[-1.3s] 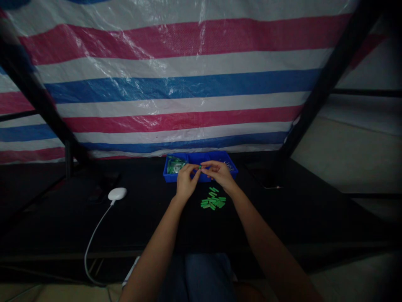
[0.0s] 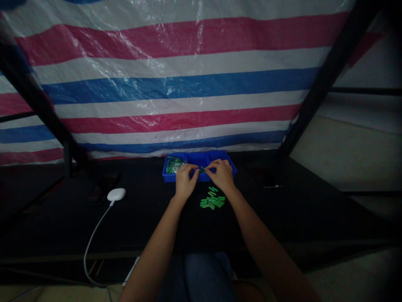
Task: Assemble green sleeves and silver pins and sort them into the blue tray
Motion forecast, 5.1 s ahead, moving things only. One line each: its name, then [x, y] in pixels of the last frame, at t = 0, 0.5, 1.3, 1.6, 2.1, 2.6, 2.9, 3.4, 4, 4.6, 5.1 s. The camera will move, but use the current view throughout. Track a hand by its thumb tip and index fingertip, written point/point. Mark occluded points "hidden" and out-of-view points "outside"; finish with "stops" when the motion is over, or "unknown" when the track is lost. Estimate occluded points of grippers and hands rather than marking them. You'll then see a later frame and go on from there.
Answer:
small green sleeve: [214, 189] [214, 189] [214, 189] [213, 189] [198, 166] stops
right hand: [207, 169]/[207, 170] [206, 169]/[207, 170] [219, 188]/[217, 186] [215, 188]/[214, 190] [201, 167]/[199, 165] stops

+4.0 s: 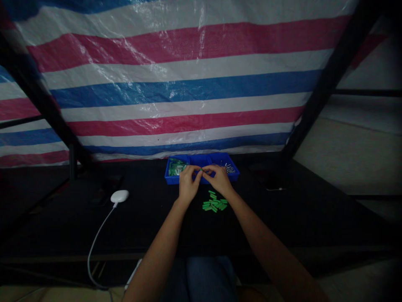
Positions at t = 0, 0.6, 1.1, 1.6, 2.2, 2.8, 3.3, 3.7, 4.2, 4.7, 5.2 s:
right hand: [203, 173]/[201, 171] [204, 173]/[201, 170] [203, 172]/[201, 170] [204, 170]/[202, 168] [204, 170]/[203, 167] [203, 171]/[202, 168] [203, 171]/[202, 168] [203, 172]/[201, 170] [208, 170]/[208, 170] [209, 169]/[208, 170] [214, 194]/[213, 192]

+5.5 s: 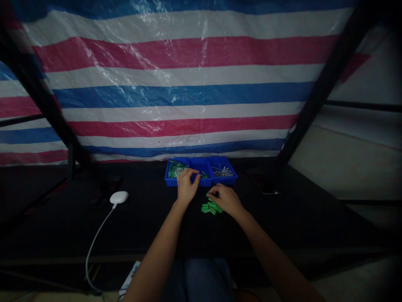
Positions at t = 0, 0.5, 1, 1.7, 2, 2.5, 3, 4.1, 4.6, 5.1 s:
pile of green sleeves: [212, 207] [212, 207] [202, 209] stops
small green sleeve: hidden hidden hidden [206, 193] [205, 192] [203, 165] [198, 170] stops
right hand: [210, 194]/[209, 195] [214, 188]/[213, 189] [197, 186]/[194, 188] [206, 189]/[203, 188] [204, 195]/[203, 192] [206, 167]/[206, 166] [200, 172]/[199, 170] stops

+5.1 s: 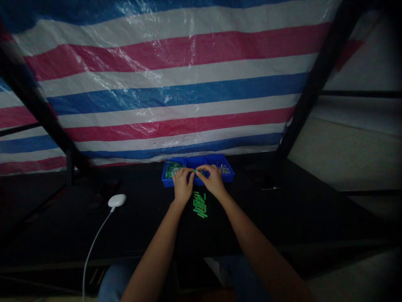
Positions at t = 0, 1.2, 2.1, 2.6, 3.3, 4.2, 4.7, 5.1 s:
small green sleeve: [205, 196] [205, 196] [205, 196] [205, 196] [205, 196] [205, 196] [205, 195] [200, 175]
right hand: [197, 172]/[196, 171] [197, 171]/[197, 171] [196, 175]/[195, 173] [199, 174]/[196, 171] [205, 171]/[204, 172] [204, 185]/[203, 185] [207, 201]/[205, 195] [201, 183]/[199, 174]

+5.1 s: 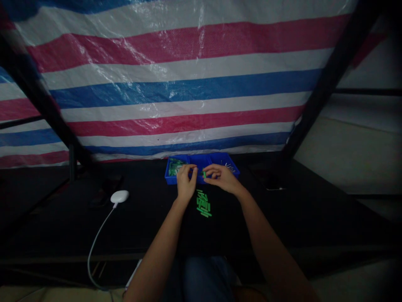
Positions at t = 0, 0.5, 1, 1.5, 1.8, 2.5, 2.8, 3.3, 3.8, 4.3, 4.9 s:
right hand: [205, 181]/[203, 172] [204, 174]/[202, 167] [204, 175]/[201, 164] [202, 172]/[201, 169] [202, 172]/[202, 170] [204, 171]/[201, 169] [203, 172]/[200, 170] [203, 173]/[200, 170] [203, 172]/[201, 169] [203, 171]/[202, 169] [201, 173]/[199, 169]

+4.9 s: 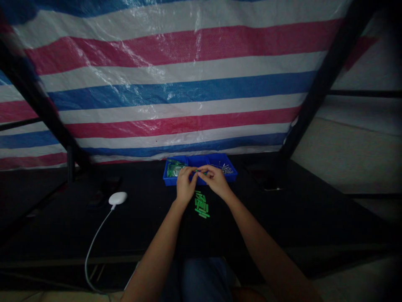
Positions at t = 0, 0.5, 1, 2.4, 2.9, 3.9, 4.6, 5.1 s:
small green sleeve: hidden hidden hidden hidden hidden [197, 193] [196, 193] [200, 174]
right hand: [199, 174]/[197, 170] [198, 175]/[199, 172] [200, 172]/[200, 171] [207, 171]/[208, 170] [208, 172]/[207, 171] [200, 190]/[198, 189] [199, 194]/[198, 194] [202, 177]/[201, 177]

